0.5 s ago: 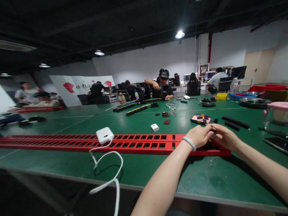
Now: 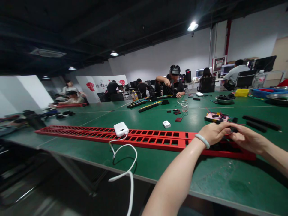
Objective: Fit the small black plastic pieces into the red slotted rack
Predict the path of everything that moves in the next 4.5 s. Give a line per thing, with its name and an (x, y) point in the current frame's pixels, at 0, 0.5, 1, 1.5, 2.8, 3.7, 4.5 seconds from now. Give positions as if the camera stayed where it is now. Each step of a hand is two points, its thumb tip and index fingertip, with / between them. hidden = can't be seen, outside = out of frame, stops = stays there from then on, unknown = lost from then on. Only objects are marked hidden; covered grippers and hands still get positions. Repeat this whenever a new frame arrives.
small black plastic piece: hidden (226, 132) (227, 135) (226, 135) (229, 137) (227, 136) hidden
left hand: (231, 131)/(235, 125) (210, 127)/(205, 124) (209, 126)/(204, 126) (209, 126)/(204, 127) (209, 127)/(203, 128) (208, 124)/(203, 126) (231, 134)/(242, 125)
right hand: (235, 129)/(228, 123) (231, 137)/(226, 131) (228, 143)/(226, 134) (227, 145)/(225, 136) (233, 147)/(222, 136) (233, 144)/(224, 139) (227, 132)/(222, 128)

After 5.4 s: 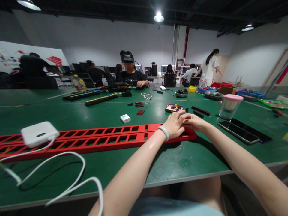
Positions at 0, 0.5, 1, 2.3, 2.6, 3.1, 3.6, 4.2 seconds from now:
small black plastic piece: hidden (184, 124) (184, 126) (184, 129) stops
left hand: (183, 127)/(190, 115) (183, 130)/(179, 122) stops
right hand: (182, 123)/(179, 119) (187, 127)/(182, 122) (188, 133)/(181, 125) (186, 138)/(184, 129) (186, 138)/(183, 128) (187, 137)/(183, 129) (187, 136)/(183, 130) (186, 133)/(178, 125)

